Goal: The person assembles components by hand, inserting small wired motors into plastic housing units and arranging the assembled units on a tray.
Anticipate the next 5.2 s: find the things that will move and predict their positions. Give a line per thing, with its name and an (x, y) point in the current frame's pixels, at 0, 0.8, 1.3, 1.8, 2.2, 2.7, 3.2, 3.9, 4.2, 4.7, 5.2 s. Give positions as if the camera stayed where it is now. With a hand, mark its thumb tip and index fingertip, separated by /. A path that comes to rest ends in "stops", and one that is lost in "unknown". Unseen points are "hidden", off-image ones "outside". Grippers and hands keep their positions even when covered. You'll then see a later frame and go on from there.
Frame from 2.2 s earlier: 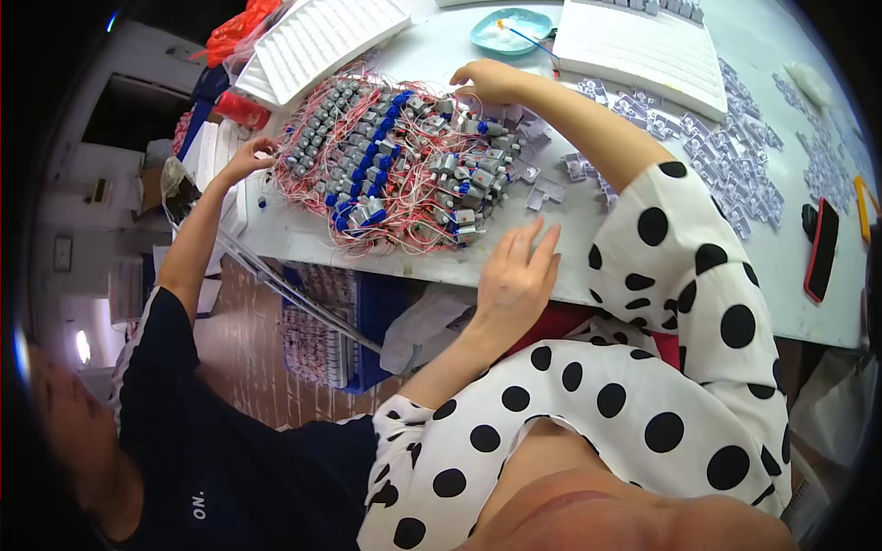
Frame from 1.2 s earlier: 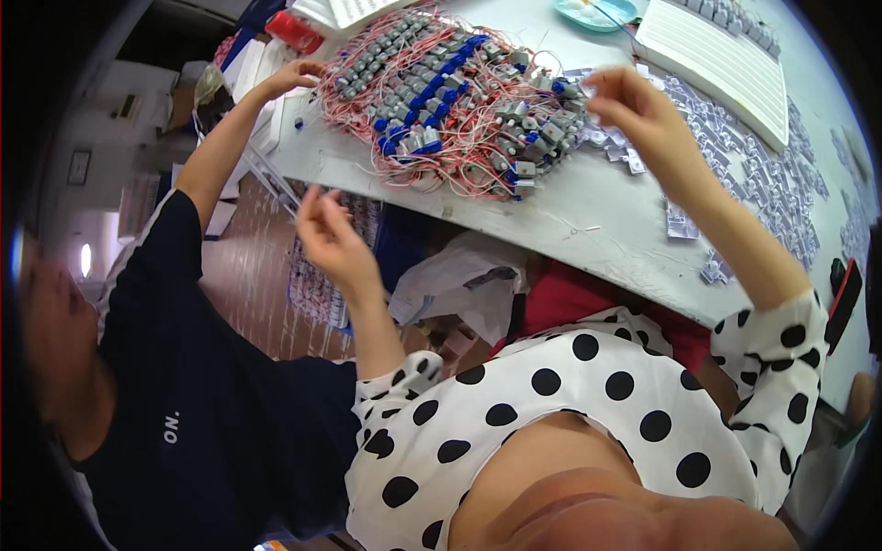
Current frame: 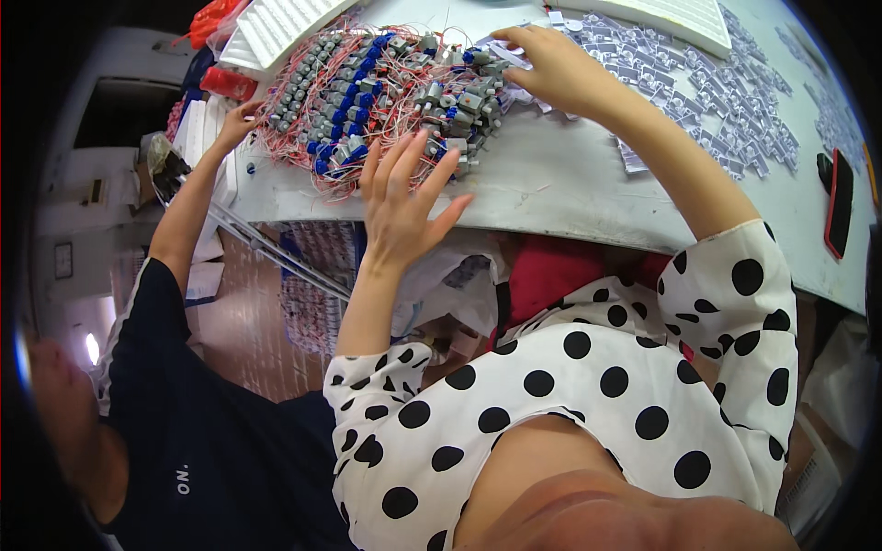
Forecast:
left hand: (460, 192)/(453, 151) (273, 180)/(271, 172) (219, 165)/(221, 159) (471, 158)/(460, 125) (483, 126)/(491, 101) (471, 118)/(481, 95) (478, 122)/(477, 94) (471, 111)/(469, 89) (472, 110)/(470, 87) (474, 116)/(468, 90) (478, 130)/(482, 107)
right hand: (508, 71)/(494, 35) (385, 219)/(394, 209) (414, 276)/(401, 264) (569, 105)/(566, 91) (496, 113)/(510, 82) (490, 106)/(501, 93) (493, 103)/(502, 83) (496, 101)/(492, 89) (504, 100)/(502, 92) (511, 104)/(516, 101) (523, 114)/(531, 112)

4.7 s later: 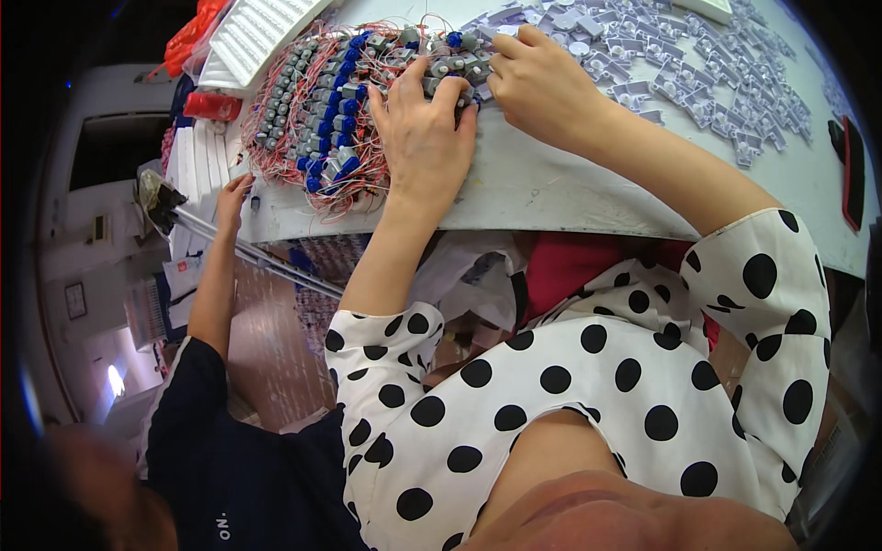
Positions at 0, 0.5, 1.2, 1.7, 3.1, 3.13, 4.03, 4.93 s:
left hand: (471, 109)/(460, 82) (477, 123)/(478, 99) (298, 174)/(281, 161) (301, 233)/(294, 223) (304, 18)/(349, 20) (321, 21)/(376, 32) (260, 145)/(254, 147) (242, 160)/(244, 157)
right hand: (509, 92)/(513, 89) (523, 101)/(531, 98) (491, 167)/(476, 125) (487, 164)/(491, 156) (510, 157)/(505, 142) (513, 155)/(509, 141) (504, 142)/(503, 130) (519, 142)/(517, 118)

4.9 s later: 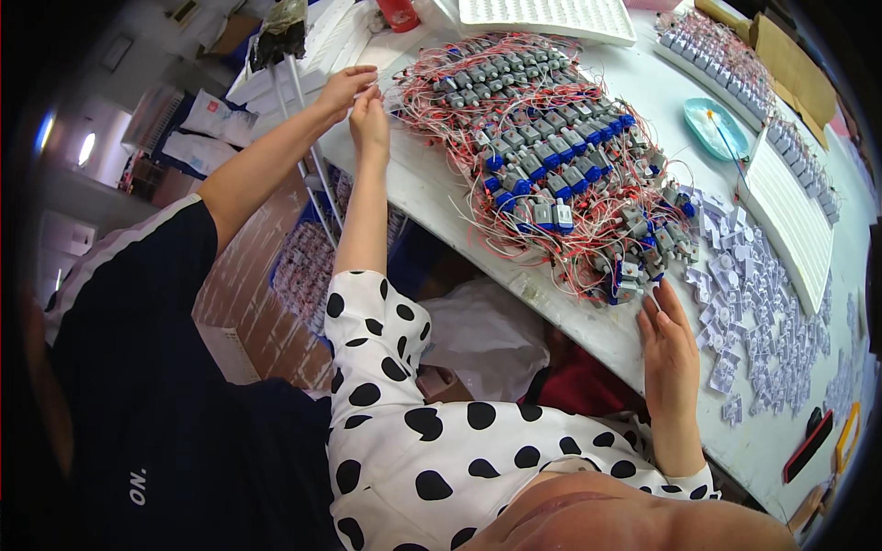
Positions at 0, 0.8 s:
left hand: (381, 73)/(383, 72) (379, 119)/(376, 113)

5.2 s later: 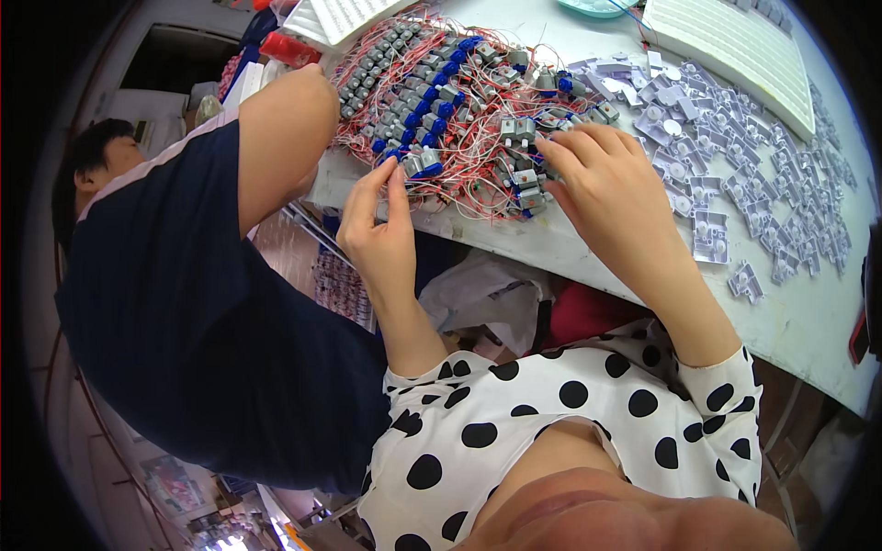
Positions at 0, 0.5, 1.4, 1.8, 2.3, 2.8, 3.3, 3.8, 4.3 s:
small wired motor with blue cap: hidden (449, 102) (445, 118) (431, 128) (435, 104) hidden hidden hidden hidden
left hand: (395, 173)/(387, 159) (448, 167)/(437, 146) (458, 133)/(441, 110) (444, 137)/(421, 122) (446, 117)/(429, 102) (412, 174)/(408, 157) (530, 225)/(500, 205) (526, 243)/(509, 233) (554, 245)/(551, 235)
right hand: (554, 177)/(549, 145) (452, 89)/(469, 83) (453, 109)/(467, 93) (447, 94)/(460, 80) (433, 88)/(443, 75) (471, 56)/(476, 49) (607, 119)/(607, 110) (591, 147)/(595, 128) (592, 141)/(584, 112)

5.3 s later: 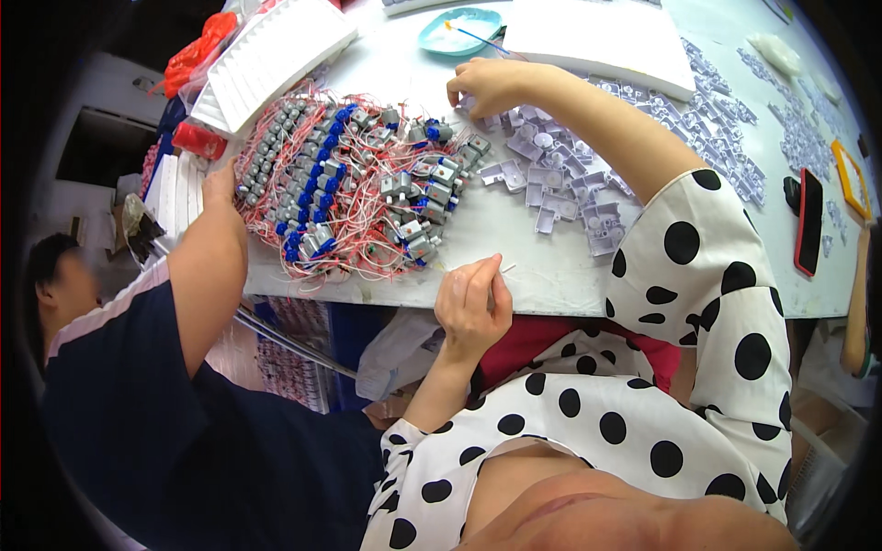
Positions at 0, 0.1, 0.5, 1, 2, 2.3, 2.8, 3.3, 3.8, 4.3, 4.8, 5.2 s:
left hand: (494, 273)/(496, 255) (488, 275)/(488, 260) (407, 270)/(401, 255) (435, 249)/(419, 220) (432, 236)/(421, 205) (436, 228)/(425, 195) (338, 288)/(324, 282) (381, 274)/(365, 262) (359, 257)/(357, 239) (359, 253)/(342, 254) (328, 240)/(315, 215) (318, 258)/(291, 238)
right hand: (478, 115)/(456, 103) (477, 116)/(454, 102) (478, 141)/(461, 116) (473, 172)/(467, 130) (462, 185)/(454, 120) (459, 171)/(451, 110) (463, 166)/(456, 110) (474, 170)/(460, 121) (400, 253)/(383, 245) (413, 235)/(401, 221) (374, 254)/(375, 248) (354, 243)/(362, 236)

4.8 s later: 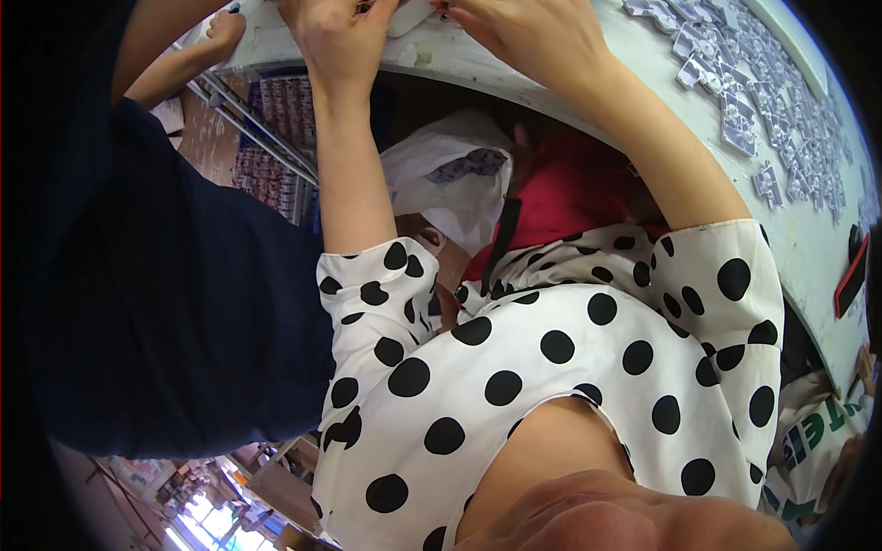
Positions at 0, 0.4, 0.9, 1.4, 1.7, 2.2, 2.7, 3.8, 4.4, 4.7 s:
left hand: outside (363, 5)/outside outside (390, 2)/outside outside outside (381, 22)/outside (400, 11)/(381, 15) outside/(355, 19) (339, 1)/(336, 16)
right hand: (457, 6)/outside outside outside outside outside outside outside outside outside outside

